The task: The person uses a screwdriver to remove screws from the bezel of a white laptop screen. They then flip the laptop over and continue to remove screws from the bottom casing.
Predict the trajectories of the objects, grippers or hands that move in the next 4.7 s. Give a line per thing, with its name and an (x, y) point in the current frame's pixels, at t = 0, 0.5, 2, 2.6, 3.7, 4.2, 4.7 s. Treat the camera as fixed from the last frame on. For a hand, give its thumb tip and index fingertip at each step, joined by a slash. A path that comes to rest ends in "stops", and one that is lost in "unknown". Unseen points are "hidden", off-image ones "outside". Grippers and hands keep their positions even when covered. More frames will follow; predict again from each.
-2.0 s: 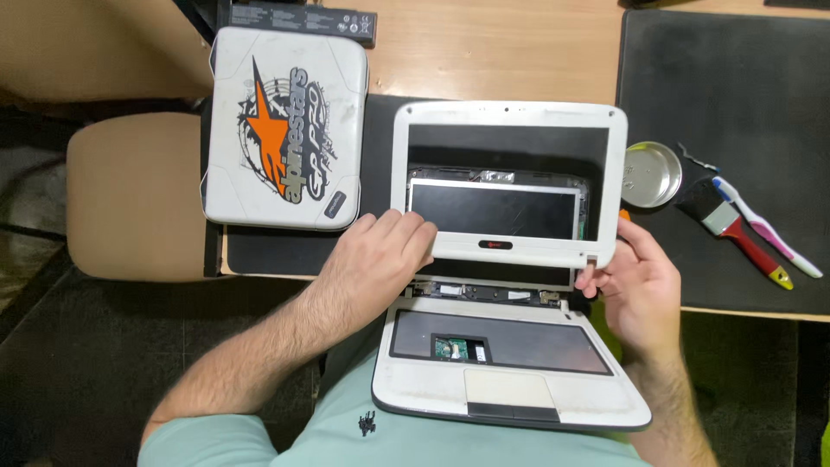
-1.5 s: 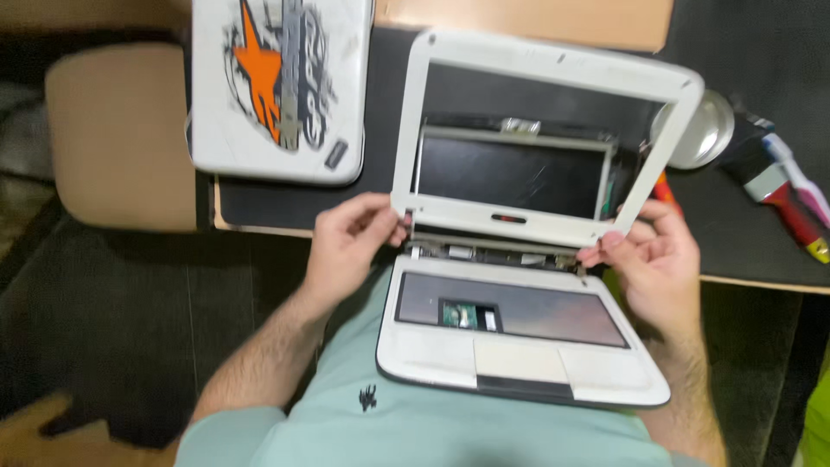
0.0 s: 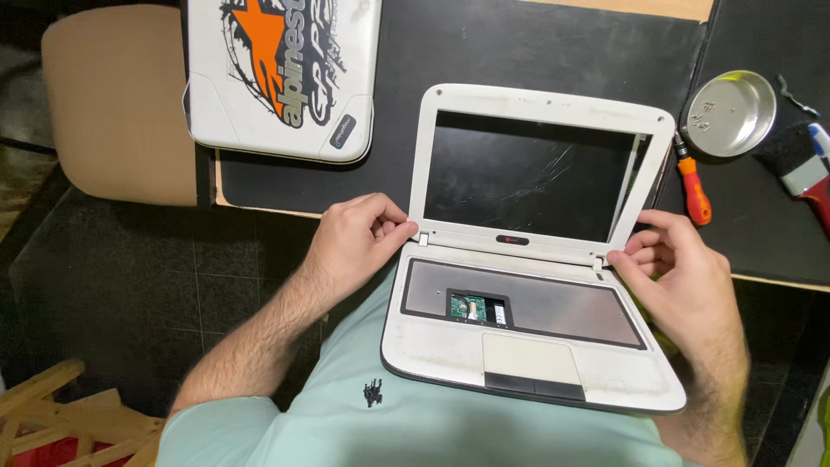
white plastic screen bezel: (537, 175) (528, 175) (530, 141) stops
small white laptop: (511, 259) (511, 259) (511, 242) (506, 239) (505, 235) stops
left hand: (410, 227)/(401, 232) (417, 233)/(404, 210) (442, 217)/(396, 159) (449, 217)/(392, 151) (403, 167)/(411, 173) (401, 151)/(419, 124) (411, 109)/(425, 72)
right hand: (616, 260)/(634, 223) (612, 257)/(634, 217) (571, 232)/(627, 169) (559, 231)/(635, 158) (626, 190)/(615, 166) (636, 168)/(628, 136) (651, 133)/(644, 100)

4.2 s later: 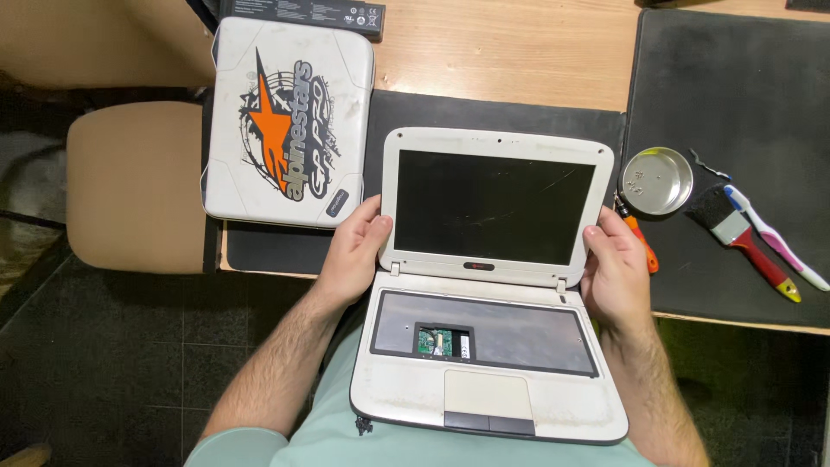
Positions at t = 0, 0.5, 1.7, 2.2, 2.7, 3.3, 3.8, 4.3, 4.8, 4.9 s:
white plastic screen bezel: (493, 205) (492, 203) (493, 205) (496, 207) (494, 207) (493, 206) (492, 206) (493, 205) (500, 247) (503, 254)
left hand: (386, 216)/(401, 193) (394, 181)/(404, 153) (391, 178)/(403, 153) (400, 143)/(418, 115) (399, 133)/(422, 121) (404, 131)/(421, 125) (407, 130)/(425, 123) (411, 131)/(425, 122) (416, 212)/(418, 199) (422, 227)/(425, 214)
right hand: (586, 224)/(576, 198) (594, 195)/(585, 170) (599, 195)/(589, 172) (601, 197)/(593, 170) (603, 161)/(590, 149) (598, 151)/(583, 142) (602, 156)/(584, 140) (586, 153)/(581, 134) (615, 232)/(618, 223) (606, 247)/(604, 233)

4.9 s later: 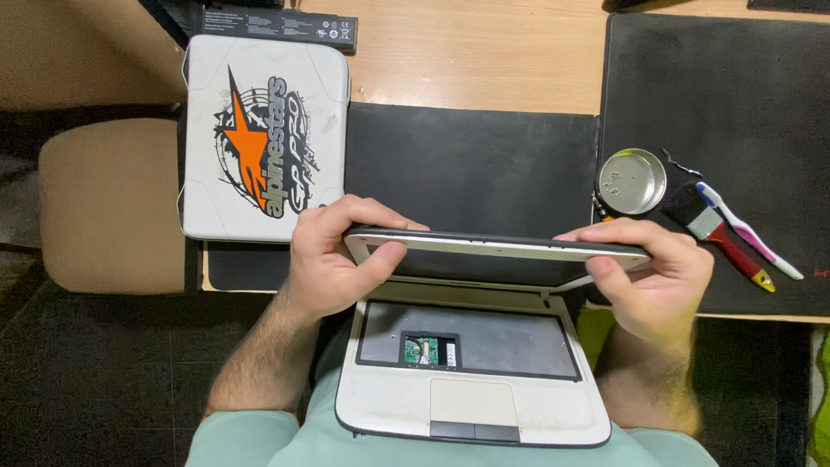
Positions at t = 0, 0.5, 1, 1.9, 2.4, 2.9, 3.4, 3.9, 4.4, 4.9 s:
white plastic screen bezel: (485, 263) (484, 268) (484, 264) (455, 262) (451, 263) (487, 255) (491, 253) (495, 248) (494, 255) (483, 239)
left hand: (402, 241)/(404, 228) (406, 242)/(407, 232) (413, 230)/(412, 228) (405, 232)/(413, 221) (405, 233)/(413, 222) (370, 229)/(384, 204) (382, 261)/(383, 260) (369, 272)/(353, 275) (362, 265)/(335, 287) (357, 244)/(362, 254)
right hand: (586, 251)/(584, 236) (580, 246)/(579, 241) (553, 241)/(551, 239) (476, 236)/(474, 224) (476, 236)/(477, 227) (637, 242)/(635, 223) (602, 260)/(610, 238) (556, 293)/(566, 270) (580, 285)/(581, 270) (554, 355)/(576, 294)

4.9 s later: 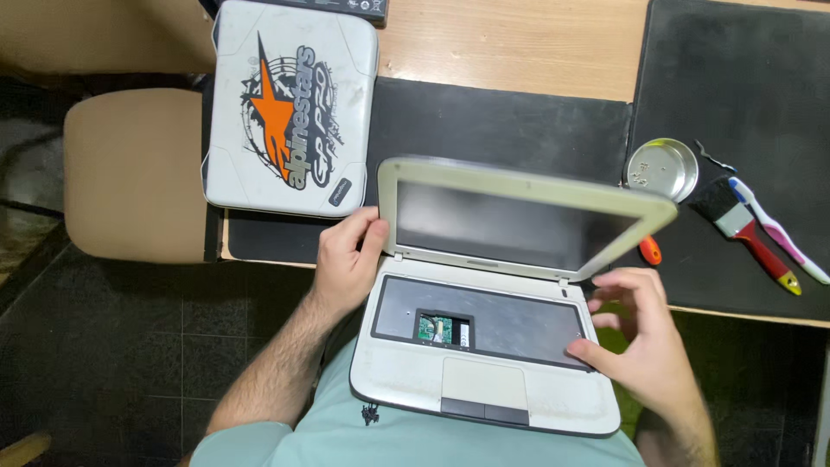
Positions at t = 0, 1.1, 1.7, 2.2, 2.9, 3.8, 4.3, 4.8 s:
white plastic screen bezel: (506, 224) (482, 231) (483, 226) (482, 225) (481, 225) (487, 223) stops
small white laptop: (482, 276) (474, 302) stops
orange-handled screwdriver: (647, 244) (647, 244) (647, 244) (647, 244) (647, 244) (647, 244) (683, 227) (734, 205)
left hand: (379, 222)/(382, 233) (388, 241)/(382, 219) (394, 237)/(385, 199) (385, 258)/(409, 184) (444, 281)/(471, 180) (490, 264)/(491, 175) (524, 245)/(519, 178) (532, 234)/(522, 172)
right hand: (568, 345)/(595, 286) (604, 322)/(565, 289) (566, 306)/(565, 267) (566, 290)/(561, 190) (516, 286)/(492, 185) (582, 230)/(594, 221) (669, 231)/(686, 225) (749, 208)/(742, 200)

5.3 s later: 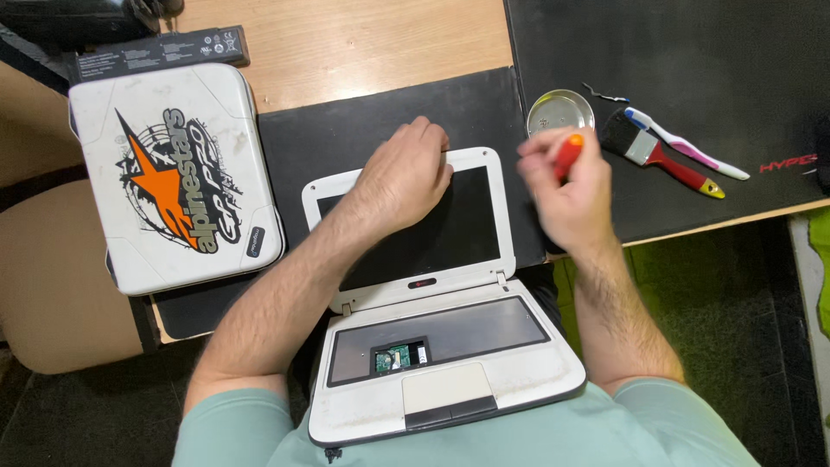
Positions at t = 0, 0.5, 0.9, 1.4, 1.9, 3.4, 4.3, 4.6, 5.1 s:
orange-handled screwdriver: (565, 157) (535, 141) (536, 158) (552, 326) (620, 139) (492, 100) (292, 143) stops
left hand: (443, 168)/(437, 151) (446, 164)/(448, 167) (425, 152)/(431, 159) (426, 154)/(440, 159) (391, 206)/(389, 176) (364, 234)/(320, 195) (355, 225)/(307, 207) (357, 226)/(307, 205) (363, 222)/(308, 190)
right hand: (528, 150)/(550, 161) (481, 165)/(522, 148) (495, 170)/(526, 163) (522, 385)/(553, 336) (614, 127)/(634, 126) (482, 107)/(512, 74) (302, 151)/(316, 130) stops

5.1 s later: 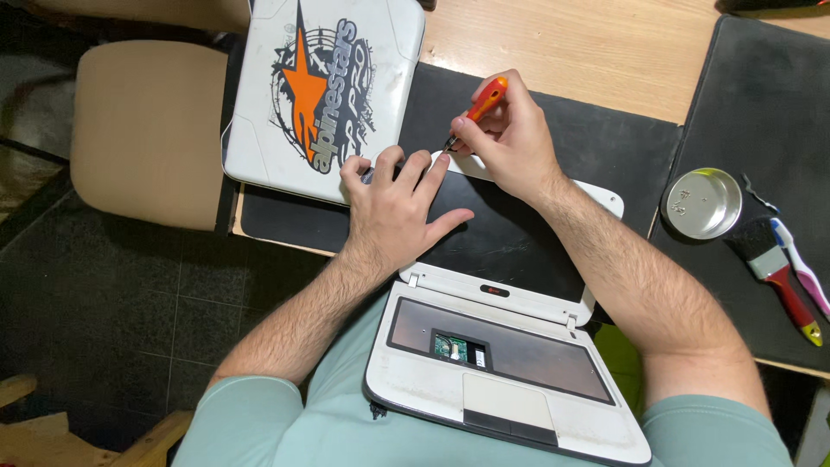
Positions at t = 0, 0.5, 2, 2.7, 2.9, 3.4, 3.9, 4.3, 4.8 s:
orange-handled screwdriver: (477, 112) (481, 114) (464, 140) (449, 145) (447, 150) (449, 149) (451, 147) (452, 146) (455, 138)
left hand: (472, 211)/(440, 158) (467, 207)/(440, 161) (466, 210)/(437, 167) (461, 208)/(437, 167) (461, 208)/(437, 166) (460, 207)/(435, 167) (448, 145)/(438, 142) (453, 156)/(449, 142) (448, 158)/(452, 94)
right hand: (455, 121)/(478, 106) (460, 120)/(482, 105) (449, 149)/(452, 128) (458, 150)/(447, 142) (457, 152)/(451, 143) (445, 138)/(473, 142) (424, 133)/(459, 137) (426, 152)/(437, 136) (430, 143)/(443, 133)

